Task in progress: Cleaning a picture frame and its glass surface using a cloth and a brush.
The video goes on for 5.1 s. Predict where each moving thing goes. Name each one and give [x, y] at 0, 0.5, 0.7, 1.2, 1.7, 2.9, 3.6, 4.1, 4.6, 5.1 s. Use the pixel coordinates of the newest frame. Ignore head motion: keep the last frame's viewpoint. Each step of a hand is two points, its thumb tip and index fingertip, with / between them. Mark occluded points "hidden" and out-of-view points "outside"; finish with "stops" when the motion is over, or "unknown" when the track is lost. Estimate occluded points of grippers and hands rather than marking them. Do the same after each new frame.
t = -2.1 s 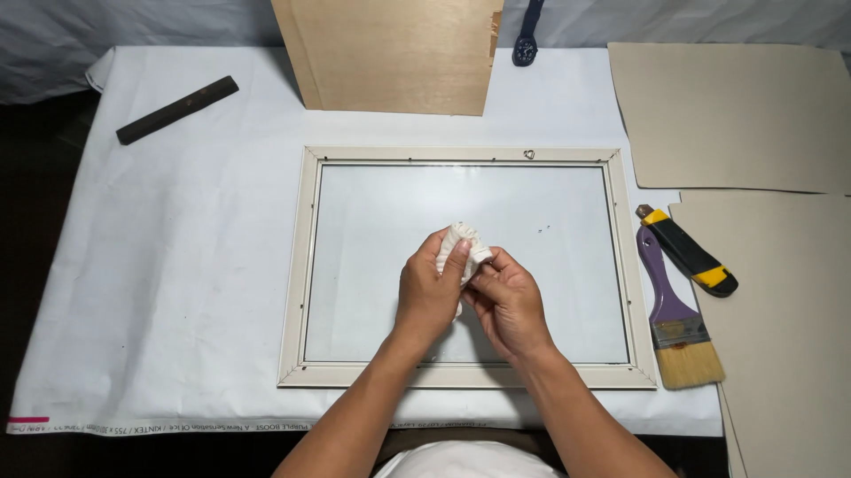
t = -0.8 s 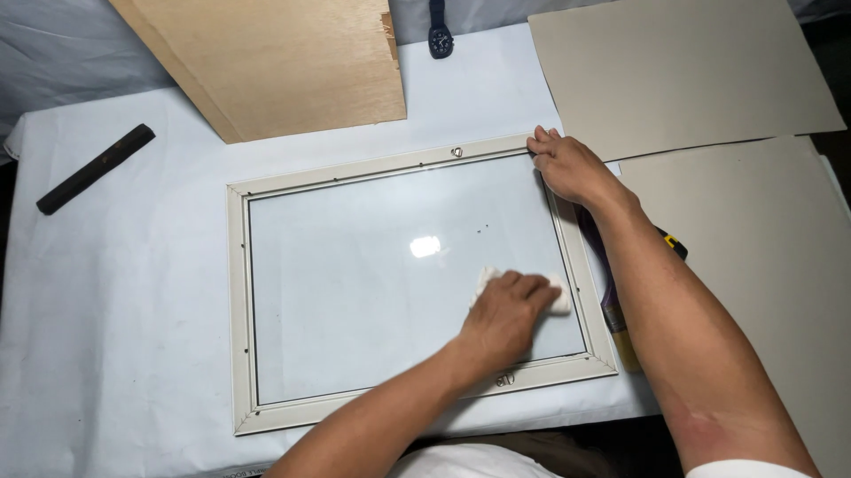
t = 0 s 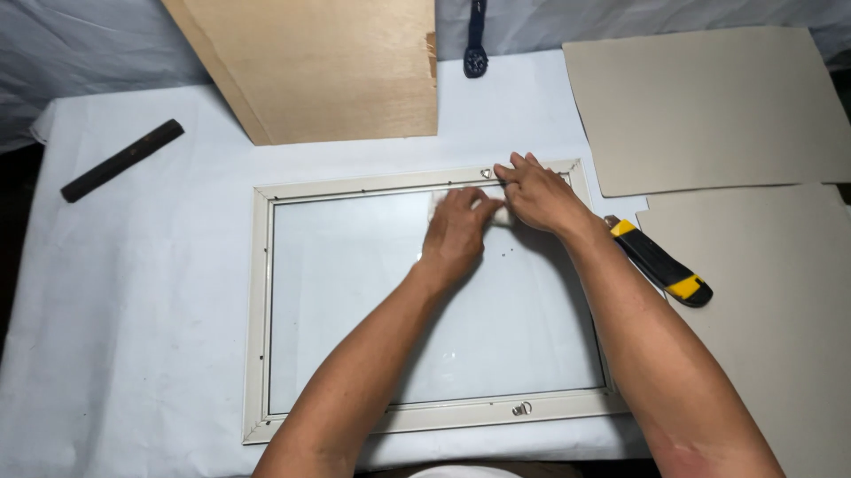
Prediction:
white cloth: [476, 207] [499, 405] [466, 261] [448, 268] [444, 347] [350, 238] [343, 415] [334, 213] [349, 417] [401, 211]
left hand: [485, 216]/[499, 209] [486, 409]/[499, 397] [456, 267]/[469, 259] [440, 272]/[452, 266] [413, 351]/[445, 338] [338, 241]/[352, 233] [332, 418]/[349, 414] [325, 218]/[337, 208] [339, 419]/[356, 414] [395, 216]/[404, 205]
right hand: [518, 191]/[498, 171] [523, 197]/[499, 176] [491, 197]/[469, 173] [471, 196]/[449, 177] [478, 197]/[448, 177] [395, 221]/[365, 198] [397, 222]/[359, 195] [387, 220]/[360, 197] [388, 215]/[361, 194] [455, 207]/[432, 186]

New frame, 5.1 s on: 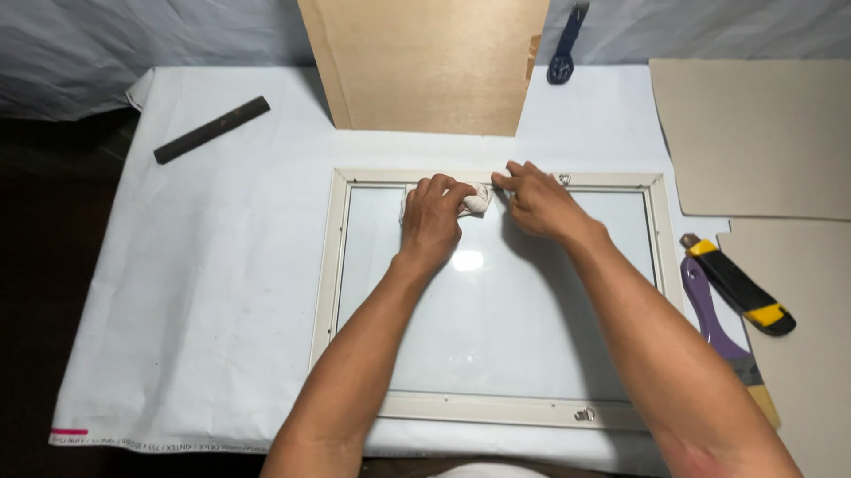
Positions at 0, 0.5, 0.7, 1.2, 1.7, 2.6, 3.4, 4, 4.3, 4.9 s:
white cloth: [467, 200] [470, 388] [499, 318] [537, 268] [537, 307] [605, 348] [649, 384] [373, 368] [455, 312] [630, 272]
left hand: [460, 204]/[470, 194] [460, 395]/[477, 388] [485, 318]/[501, 312] [522, 268]/[538, 268] [525, 307]/[540, 306] [591, 349]/[605, 345] [637, 379]/[653, 379] [348, 374]/[379, 373] [442, 299]/[435, 281] [323, 290]/[319, 260]
right hand: [521, 201]/[497, 179] [526, 195]/[497, 181] [575, 194]/[540, 166] [626, 205]/[586, 180] [637, 205]/[615, 178] [651, 203]/[626, 178] [650, 175]/[630, 183] [643, 173]/[628, 186] [500, 294]/[500, 246] [614, 290]/[631, 263]

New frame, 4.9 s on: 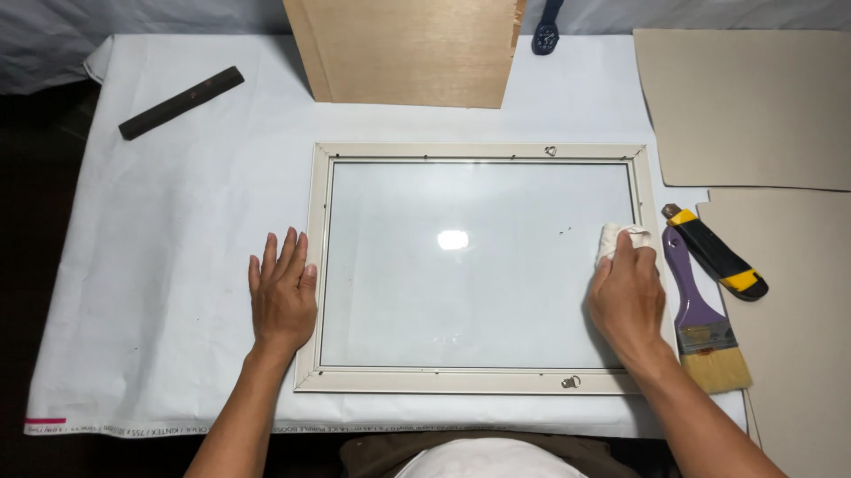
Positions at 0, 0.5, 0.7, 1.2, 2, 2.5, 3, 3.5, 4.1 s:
white cloth: [620, 242] [335, 247] [559, 199] [366, 198] [455, 181] [339, 215] [356, 212] [336, 295] [350, 184]
right hand: [604, 260]/[621, 232] [344, 268]/[339, 243] [562, 216]/[566, 191] [362, 224]/[366, 193] [443, 200]/[455, 174] [345, 234]/[335, 212] [367, 228]/[348, 218] [353, 311]/[329, 301] [357, 208]/[344, 176]

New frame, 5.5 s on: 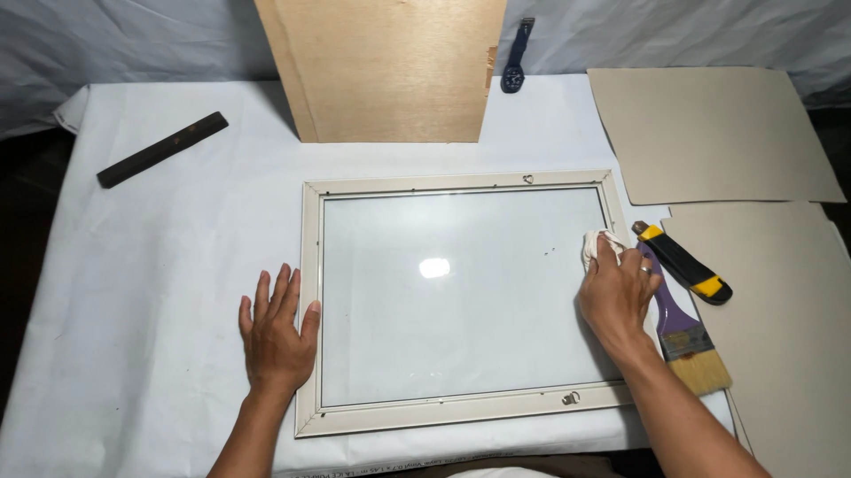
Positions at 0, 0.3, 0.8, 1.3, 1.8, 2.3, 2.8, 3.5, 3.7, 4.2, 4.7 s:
white cloth: [600, 248] [311, 309] [572, 273] [549, 251] [549, 361] [379, 366] [368, 309] [371, 241] [362, 224] [485, 226] [536, 235]
left hand: [314, 306]/[294, 274] [303, 310]/[292, 275] [312, 304]/[291, 275] [308, 306]/[289, 275] [308, 303]/[291, 272] [307, 305]/[291, 274] [300, 306]/[290, 275] [303, 305]/[294, 274] [299, 308]/[289, 277] stops
right hand: [593, 263]/[602, 239] [322, 340]/[311, 295] [584, 288]/[575, 265] [577, 261]/[554, 248] [570, 372]/[553, 361] [402, 373]/[389, 370] [376, 334]/[356, 307] [375, 270]/[367, 244] [376, 243]/[357, 224] [503, 235]/[497, 225] [556, 249]/[551, 230]

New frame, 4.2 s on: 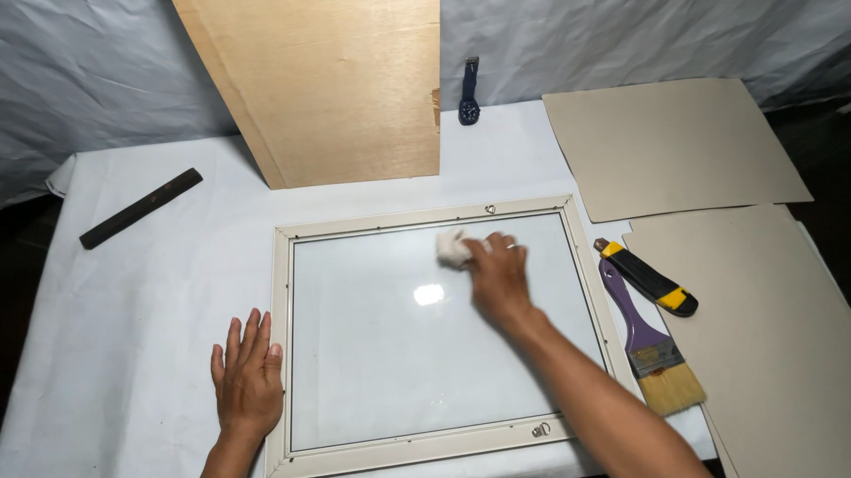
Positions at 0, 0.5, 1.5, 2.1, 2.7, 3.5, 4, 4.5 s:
white cloth: [453, 247] [501, 253] [631, 222] [617, 226] stops
purple-handled paintbrush: [644, 337] [644, 337] [644, 337] [662, 264] [277, 231] [562, 215] [659, 273] [328, 372]
left hand: [274, 346]/[264, 316] [268, 346]/[264, 315] [267, 347]/[261, 318] [264, 350]/[262, 319] [282, 351]/[264, 321] [280, 354]/[261, 325] [271, 354]/[265, 329] [261, 408]/[265, 331]
right hand: [468, 255]/[463, 246] [520, 266]/[514, 247] [663, 255]/[668, 252] [664, 245]/[671, 245] [258, 242]/[278, 248] [553, 229]/[543, 211] [663, 261]/[659, 251] [322, 389]/[332, 371]

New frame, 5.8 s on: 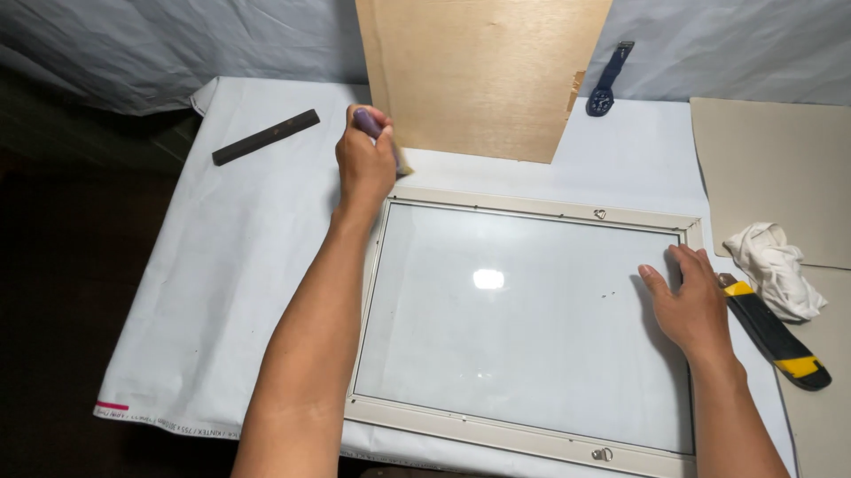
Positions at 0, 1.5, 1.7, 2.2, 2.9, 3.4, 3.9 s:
purple-handled paintbrush: [384, 141] [3, 319] [286, 165] [196, 460] [380, 434] [424, 235] [367, 356]
left hand: [383, 132]/[381, 123] [14, 311]/[13, 264] [264, 167]/[247, 160] [194, 416]/[177, 412] [403, 419]/[388, 398] [433, 242]/[413, 234] [374, 364]/[349, 345]
right hand: [646, 272]/[671, 254] [656, 269]/[679, 253] [664, 272]/[683, 256] [663, 271]/[686, 254] [670, 270]/[688, 255] [674, 270]/[691, 257] [460, 368]/[456, 297]

